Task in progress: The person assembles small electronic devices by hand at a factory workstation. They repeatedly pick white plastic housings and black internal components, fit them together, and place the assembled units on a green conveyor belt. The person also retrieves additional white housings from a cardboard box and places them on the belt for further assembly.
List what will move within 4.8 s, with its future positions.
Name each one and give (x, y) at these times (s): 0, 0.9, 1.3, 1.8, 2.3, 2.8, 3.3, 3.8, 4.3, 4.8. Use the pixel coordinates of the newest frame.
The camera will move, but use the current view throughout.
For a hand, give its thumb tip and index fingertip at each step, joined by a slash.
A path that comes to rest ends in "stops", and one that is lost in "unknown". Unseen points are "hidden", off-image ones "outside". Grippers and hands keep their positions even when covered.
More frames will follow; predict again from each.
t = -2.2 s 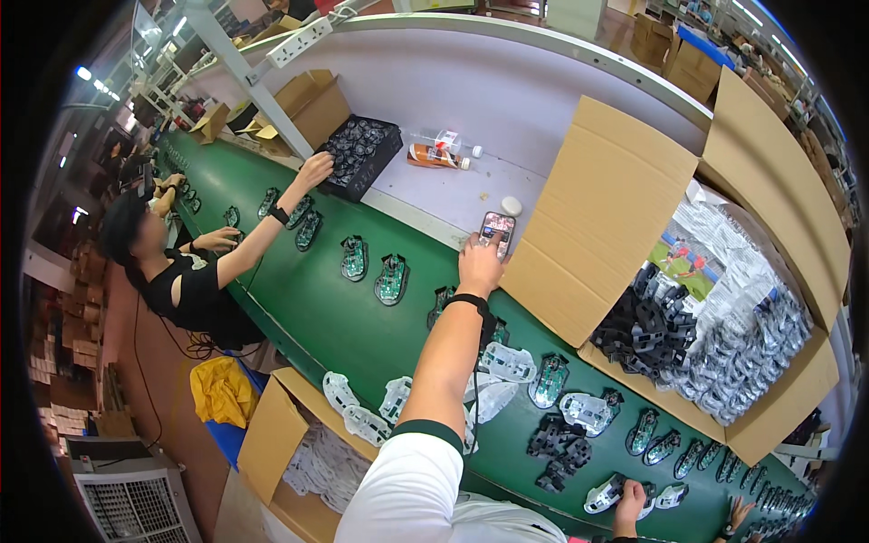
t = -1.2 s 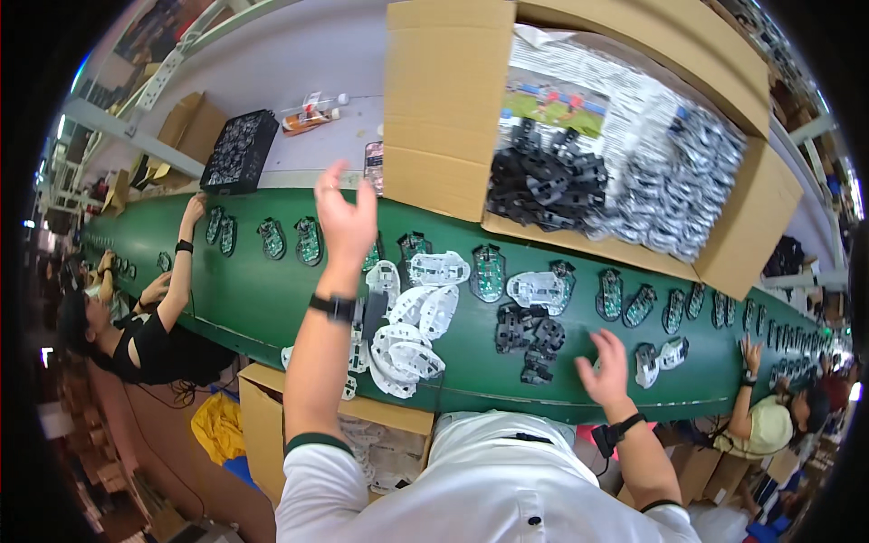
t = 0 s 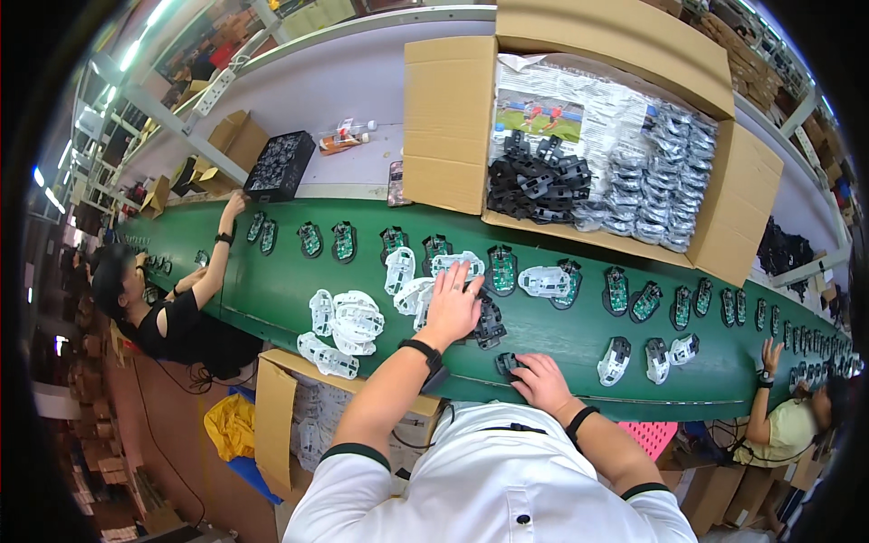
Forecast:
white mouse housing: (545, 281) (482, 336) (498, 368) (534, 370) (523, 368) (582, 356) (627, 352) stops
white mouse housing: (444, 313) (444, 313) (444, 313) (444, 313) (444, 313) (444, 313) (443, 314) (450, 343) (489, 346) (517, 353)
black plastic button insert: (508, 365) (550, 366) (555, 348) (551, 361) (540, 361) (594, 337) (634, 334) stops
black plastic button insert: hidden hidden hidden hidden hidden hidden (497, 334) (545, 332) (551, 346) (534, 346)
left hand: (478, 303)/(480, 275) (482, 354)/(482, 327) (498, 373)/(500, 342) (540, 379)/(538, 332) (534, 351)/(528, 349) (476, 330)/(478, 310) (440, 339)/(439, 312) (459, 351)/(446, 320) (496, 354)/(490, 322) (532, 366)/(524, 329)
right hand: (516, 383)/(517, 372) (545, 393)/(564, 350) (546, 365)/(555, 336) (537, 380)/(546, 334) (545, 370)/(544, 356) (603, 339)/(614, 324) (494, 355)/(494, 321) (529, 339)/(547, 314) (544, 362)/(563, 329) (526, 377)/(538, 332)

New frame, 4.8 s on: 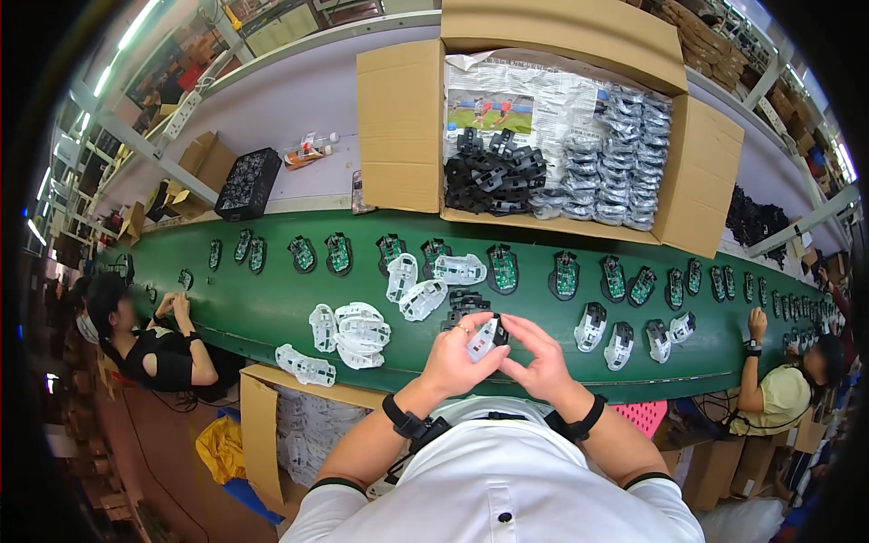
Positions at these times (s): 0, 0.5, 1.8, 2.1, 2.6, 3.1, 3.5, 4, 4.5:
white mouse housing: (482, 339) (493, 338) (578, 327) stops
white mouse housing: (422, 300) (422, 300) (452, 324) (443, 325) (476, 337) (488, 342) (492, 330) (491, 327) (557, 339)
white mouse housing: (401, 277) (401, 277) (401, 277) (401, 277) (401, 277) (401, 277) (401, 277) (401, 277) (426, 273)
black plastic button insert: (500, 331) (510, 337) (591, 311) stops
black plastic button insert: hidden hidden (531, 346) (537, 354) (513, 341) (500, 346) (507, 331) (511, 329) (567, 321)
left hand: (502, 352)/(490, 317) (499, 338)/(502, 320) (450, 336)/(439, 312) (440, 338)/(429, 306) (454, 314)/(462, 333) (494, 340)/(486, 319) (503, 327)/(495, 321) (500, 322)/(499, 324) (451, 292)/(439, 266)
right hand: (497, 364)/(504, 318) (505, 356)/(507, 326) (521, 368)/(526, 338) (534, 374)/(541, 342) (504, 369)/(515, 324) (486, 369)/(483, 340) (503, 342)/(507, 321) (518, 336)/(514, 324) (575, 314)/(575, 318)

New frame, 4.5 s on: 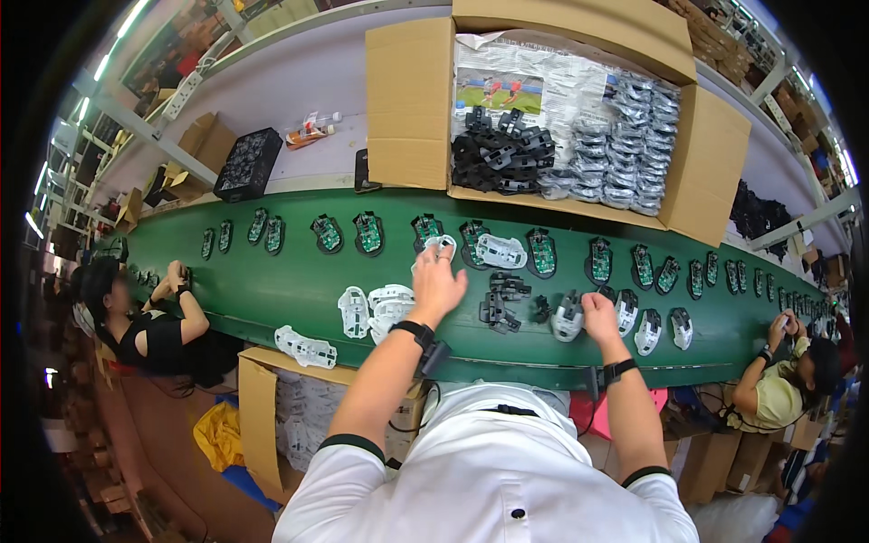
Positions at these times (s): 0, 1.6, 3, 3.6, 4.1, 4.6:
white mouse housing: (566, 320) hidden (634, 318) stops
white mouse housing: (439, 251) (449, 387) (554, 353) (528, 321) (536, 343) (526, 336)
black plastic button insert: (573, 303) hidden (629, 302) stops
black plastic button insert: (540, 308) (598, 312) (589, 338) (555, 320) (554, 334) (537, 325)
left hand: (460, 272)/(447, 246) (474, 385)/(476, 352) (534, 347)/(529, 317) (521, 330)/(519, 303) (523, 342)/(519, 325) (513, 302)/(509, 321)
right hand: (582, 296)/(582, 300) (587, 321)/(585, 302) (584, 359)/(586, 316) (539, 343)/(554, 303) (524, 353)/(521, 335) (527, 331)/(522, 333)

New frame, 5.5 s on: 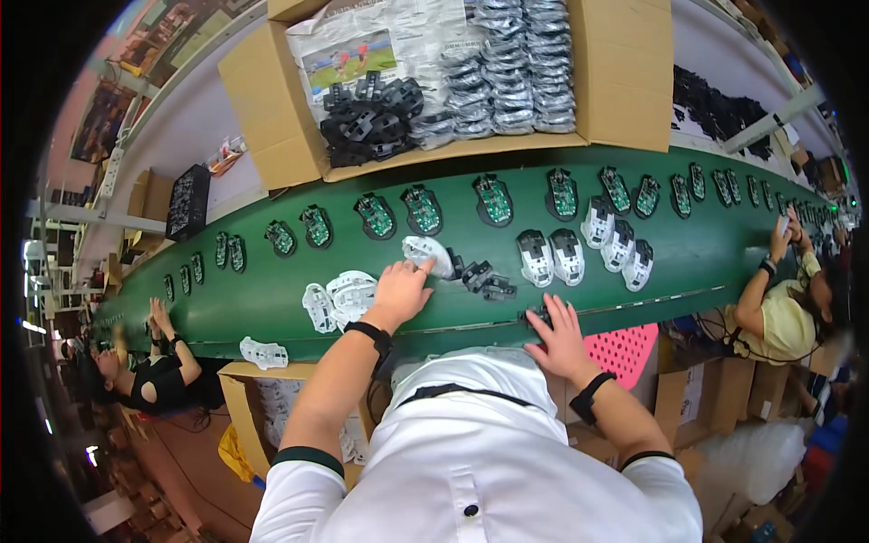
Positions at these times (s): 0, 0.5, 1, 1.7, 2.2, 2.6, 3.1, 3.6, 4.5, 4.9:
white mouse housing: (428, 255) (406, 253) (352, 292) (370, 285) (392, 311) (381, 306) (393, 299) (474, 274) (503, 267) (503, 267)
white mouse housing: hidden (332, 275) (332, 275) (332, 275) (332, 275) (332, 275) (332, 275) (332, 275) (369, 285) (358, 284)
black plastic button insert: (538, 318) (457, 300) (465, 301) (478, 302) (445, 266) (405, 293) (416, 295) (484, 250) (512, 244) (512, 244)
black plastic button insert: hidden hidden hidden hidden hidden hidden hidden (419, 278) (455, 277) (479, 286)
left hand: (431, 287)/(429, 259) (430, 265)/(409, 271) (363, 316)/(351, 312) (389, 291)/(368, 273) (419, 317)/(407, 293) (425, 309)/(405, 288) (415, 289)/(411, 282) (377, 255)/(352, 246) (370, 292)/(366, 274) (369, 289)/(348, 278)
right hand: (528, 342)/(532, 305) (455, 308)/(442, 268) (464, 271)/(455, 258) (484, 319)/(475, 280) (454, 278)/(451, 257) (428, 312)/(421, 263) (426, 308)/(424, 279) (496, 257)/(496, 244) (461, 295)/(457, 272) (478, 303)/(473, 285)

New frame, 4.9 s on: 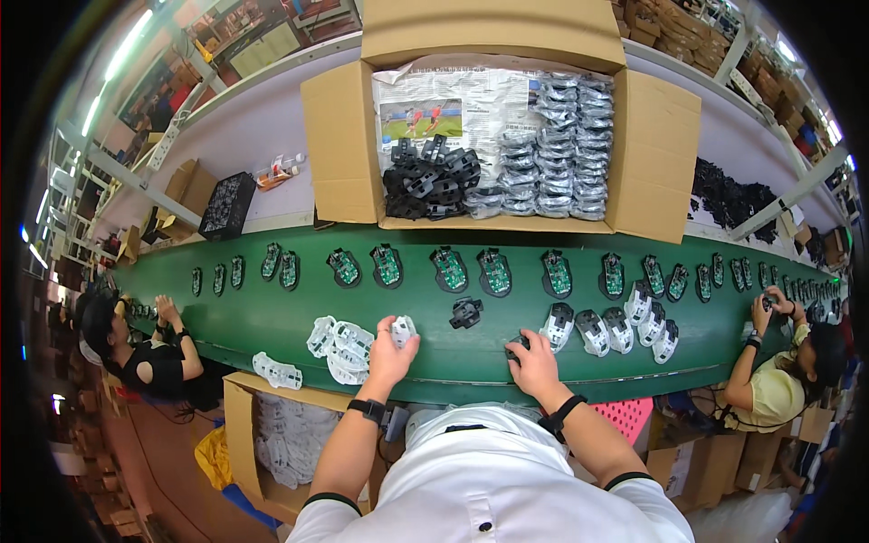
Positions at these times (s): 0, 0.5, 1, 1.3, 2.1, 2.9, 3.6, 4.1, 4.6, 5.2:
white mouse housing: (402, 330) (458, 341) (443, 356) (452, 366) (470, 345) (501, 323) stops
white mouse housing: (353, 339) (353, 339) (353, 339) (353, 339) (353, 339) (389, 332) (421, 376) (403, 350) (387, 356) (392, 356)
black plastic button insert: (517, 348) (475, 338) (455, 347) (466, 359) (476, 329) (513, 311) stops
black plastic button insert: (466, 314) (466, 314) (466, 314) (466, 314) (466, 314) (466, 324) (461, 358) (437, 345) (428, 350) (429, 346)
left hand: (413, 337)/(393, 323) (478, 350)/(467, 317) (479, 366)/(458, 327) (481, 374)/(463, 337) (437, 331)/(421, 324) (406, 335)/(394, 319) (428, 392)/(441, 355) (443, 348)/(446, 351) (450, 365)/(432, 374) (440, 331)/(437, 343)
right hand: (511, 364)/(509, 346) (485, 371)/(480, 327) (460, 393)/(471, 323) (465, 386)/(467, 359) (498, 333)/(502, 328) (464, 341)/(471, 319) (456, 367)/(465, 349) (455, 370)/(455, 330) (442, 376)/(442, 346) (451, 350)/(451, 347)

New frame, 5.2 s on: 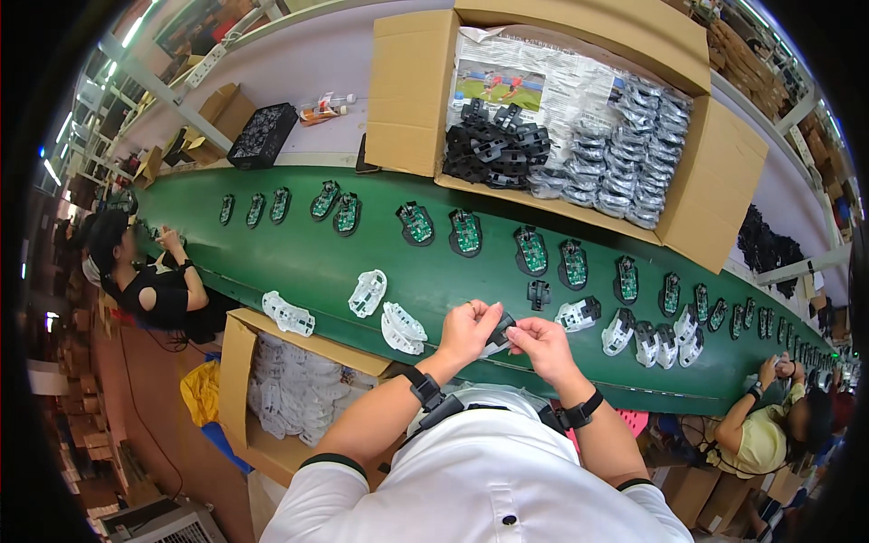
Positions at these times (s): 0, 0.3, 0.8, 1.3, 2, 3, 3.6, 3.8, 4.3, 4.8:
white mouse housing: (494, 339) (524, 334) (543, 332) (543, 332) (543, 332) (543, 332) (543, 332) (543, 332) (543, 332) hidden
white mouse housing: (367, 293) (367, 293) (367, 293) (359, 236) (469, 296) (464, 316) (469, 325) (462, 321) (453, 325) (526, 310)
nested white mouse housings: (403, 329) (403, 329) (349, 312) (363, 313) (363, 313) (363, 313) (363, 313) (363, 313) (363, 313) (378, 313)
black plastic button insert: (504, 327) (542, 317) (550, 318) (558, 319) (558, 319) (558, 319) (558, 319) (558, 319) (558, 319) hidden
black plastic button insert: (538, 295) (538, 295) (547, 286) (493, 319) (507, 296) (473, 317) (443, 320) (448, 321) (454, 323) (536, 294)
left hand: (501, 310)/(492, 320) (461, 338)/(454, 310) (370, 327)/(364, 302) (370, 260)/(359, 231) (471, 317)/(466, 275) (486, 325)/(489, 298) (491, 294)/(487, 304) (484, 291)/(476, 311) (467, 303)/(460, 314) (392, 320)/(377, 300)
right hand: (509, 332)/(507, 328) (543, 316)/(558, 295) (540, 301)/(551, 279) (504, 320)/(500, 304) (505, 308)/(507, 288) (493, 322)/(488, 305) (504, 320)/(501, 303) (492, 328)/(490, 323) (478, 337)/(481, 328) (540, 307)/(554, 284)

